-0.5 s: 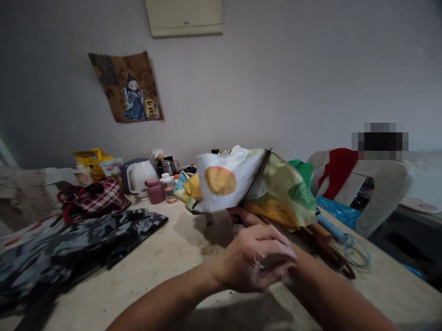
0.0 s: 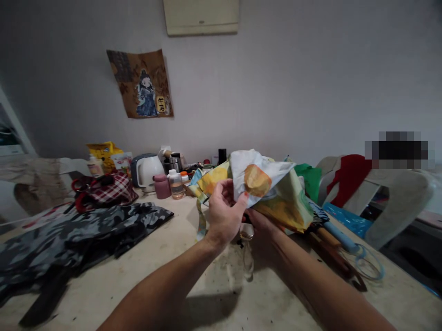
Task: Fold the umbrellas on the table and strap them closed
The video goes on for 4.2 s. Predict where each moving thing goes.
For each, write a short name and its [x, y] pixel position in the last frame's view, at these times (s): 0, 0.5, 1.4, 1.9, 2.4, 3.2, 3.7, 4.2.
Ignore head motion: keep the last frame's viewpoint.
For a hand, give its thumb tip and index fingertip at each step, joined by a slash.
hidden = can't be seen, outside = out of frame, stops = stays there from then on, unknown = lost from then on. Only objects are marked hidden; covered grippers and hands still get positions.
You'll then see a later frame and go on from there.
yellow, green and white folding umbrella: [253, 191] [256, 182] [256, 183] [264, 186] [264, 189] [259, 184] stops
left hand: [249, 194]/[236, 185] [234, 187]/[231, 186] [236, 194]/[237, 197] [239, 204]/[239, 205] [242, 199]/[247, 198] [222, 178]/[215, 172] [228, 189]/[227, 191] [213, 185]/[216, 183]

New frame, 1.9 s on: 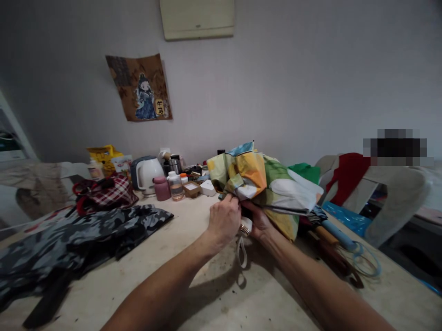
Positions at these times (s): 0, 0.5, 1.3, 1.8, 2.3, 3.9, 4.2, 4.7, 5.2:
yellow, green and white folding umbrella: [261, 186] [260, 188] [256, 184] [256, 184] [255, 181] [252, 184] [256, 182] stops
left hand: [236, 203]/[237, 205] [239, 198]/[244, 198] [219, 178]/[213, 173] [226, 189]/[224, 192] [211, 186]/[214, 184] unknown

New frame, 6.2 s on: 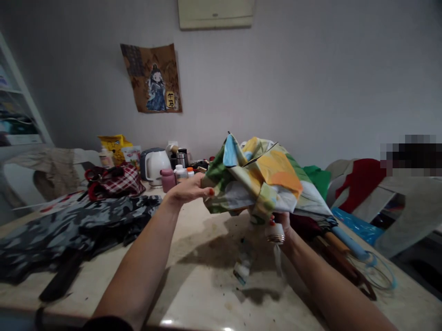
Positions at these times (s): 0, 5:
yellow, green and white folding umbrella: [264, 182] [249, 192]
left hand: [214, 194]/[215, 193] [242, 192]/[241, 167]

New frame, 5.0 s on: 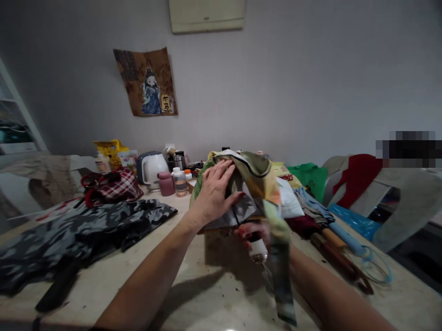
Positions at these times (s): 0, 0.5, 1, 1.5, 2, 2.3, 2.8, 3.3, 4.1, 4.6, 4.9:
yellow, green and white folding umbrella: [246, 191] [236, 196] [253, 188] [272, 180] [262, 181] [264, 178] [267, 179] [268, 178] [264, 180] stops
left hand: [239, 192]/[237, 167] [257, 217]/[257, 187] [217, 167]/[222, 167] [229, 175]/[226, 180] [219, 185]/[221, 178] [224, 183]/[220, 181] [227, 181]/[222, 179] [225, 180]/[219, 177] [232, 180]/[225, 187] [221, 187]/[221, 189] [221, 184]/[225, 176]

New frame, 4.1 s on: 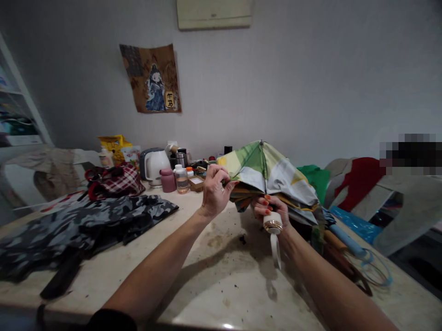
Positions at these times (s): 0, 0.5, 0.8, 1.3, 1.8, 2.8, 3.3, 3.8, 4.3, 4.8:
yellow, green and white folding umbrella: [267, 179] [265, 180] [265, 179] [272, 178] [269, 180] [257, 188] [239, 180] [222, 168] [231, 171] [228, 170]
left hand: [235, 178]/[227, 185] [223, 185]/[223, 187] [223, 182]/[227, 174] [229, 179]/[225, 173] [235, 196]/[233, 198] [254, 204]/[251, 209] [232, 194]/[235, 194] [216, 180]/[222, 180] [220, 184]/[219, 189] [212, 182]/[211, 186]
right hand: [267, 198]/[271, 205] [267, 199]/[271, 206] [266, 198]/[271, 205] [274, 196]/[277, 202] [272, 198]/[276, 204] [236, 225]/[238, 227] [238, 213]/[234, 212] [253, 195]/[256, 195] [257, 200]/[255, 188] [266, 190]/[268, 189]

